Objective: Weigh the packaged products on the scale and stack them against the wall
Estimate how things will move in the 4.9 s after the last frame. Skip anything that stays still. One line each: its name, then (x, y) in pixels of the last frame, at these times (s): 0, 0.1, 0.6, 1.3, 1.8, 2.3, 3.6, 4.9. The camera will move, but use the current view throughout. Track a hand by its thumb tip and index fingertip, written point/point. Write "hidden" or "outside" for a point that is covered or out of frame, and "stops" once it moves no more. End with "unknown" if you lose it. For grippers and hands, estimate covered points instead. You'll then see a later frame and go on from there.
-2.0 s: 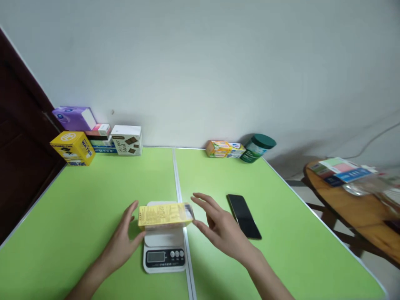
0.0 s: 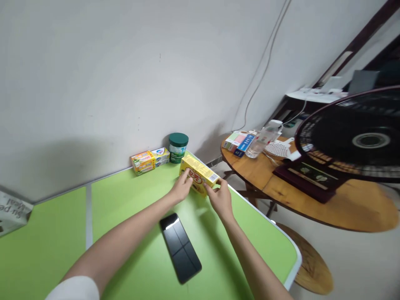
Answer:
long yellow snack box: (200, 174) (204, 170) (197, 154) stops
white Super Meal box: (12, 212) (12, 212) (12, 212) (12, 212) (12, 212) (12, 212) (12, 212) (137, 206)
left hand: (190, 179)/(189, 169) (200, 172)/(198, 165) (192, 172)/(188, 166) (173, 192)/(174, 186) outside/(33, 279) outside unknown
right hand: (205, 182)/(211, 178) (209, 177)/(216, 173) (199, 156)/(205, 153) (178, 189)/(174, 187) (56, 292)/(62, 273) outside/(0, 231) outside (151, 249)/(140, 210)

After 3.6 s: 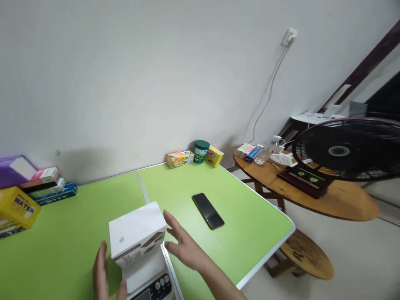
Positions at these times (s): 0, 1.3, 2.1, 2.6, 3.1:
white Super Meal box: (138, 234) (193, 181) (206, 164) (210, 158) (192, 139)
right hand: (166, 245)/(164, 209) (206, 191)/(195, 175) (214, 170)/(207, 162) (216, 163)/(212, 155) (199, 140)/(197, 137)

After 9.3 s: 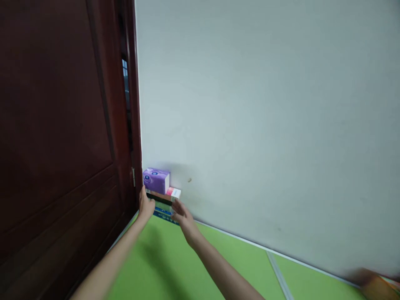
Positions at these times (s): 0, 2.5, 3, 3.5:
purple tissue pack: (156, 180) outside outside outside
right hand: (174, 215)/(174, 198) outside unknown

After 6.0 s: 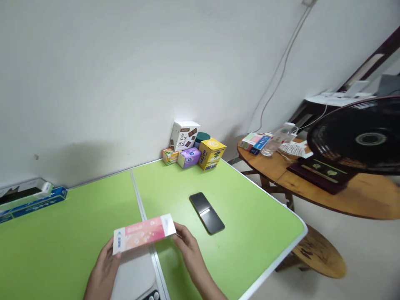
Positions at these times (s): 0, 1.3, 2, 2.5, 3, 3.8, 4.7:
pink and white box: (144, 233) (161, 150) stops
silver and black toothpaste box: (22, 191) (22, 191) (22, 191) (22, 191) (24, 195) (129, 261) (165, 182)
left hand: (111, 253)/(111, 243) (160, 145)/(163, 138) (121, 268)/(133, 254) (5, 217)/outside (8, 214)/outside outside/(71, 289) (156, 201)/(154, 193)
right hand: (171, 238)/(167, 226) (161, 160)/(159, 161) (131, 256)/(121, 248) (47, 205)/(53, 192) (37, 196)/(41, 182) (163, 255)/(167, 232) (178, 172)/(177, 169)

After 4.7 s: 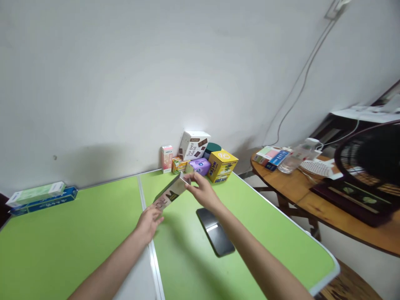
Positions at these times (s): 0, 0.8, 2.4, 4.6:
silver and black toothpaste box: (171, 193) (171, 160) (171, 165) (171, 165)
light green and white box: (36, 194) (36, 194) (42, 193) (187, 166)
right hand: (184, 184)/(184, 181) (177, 159)/(169, 153) (57, 195)/(61, 187) (193, 161)/(184, 154)

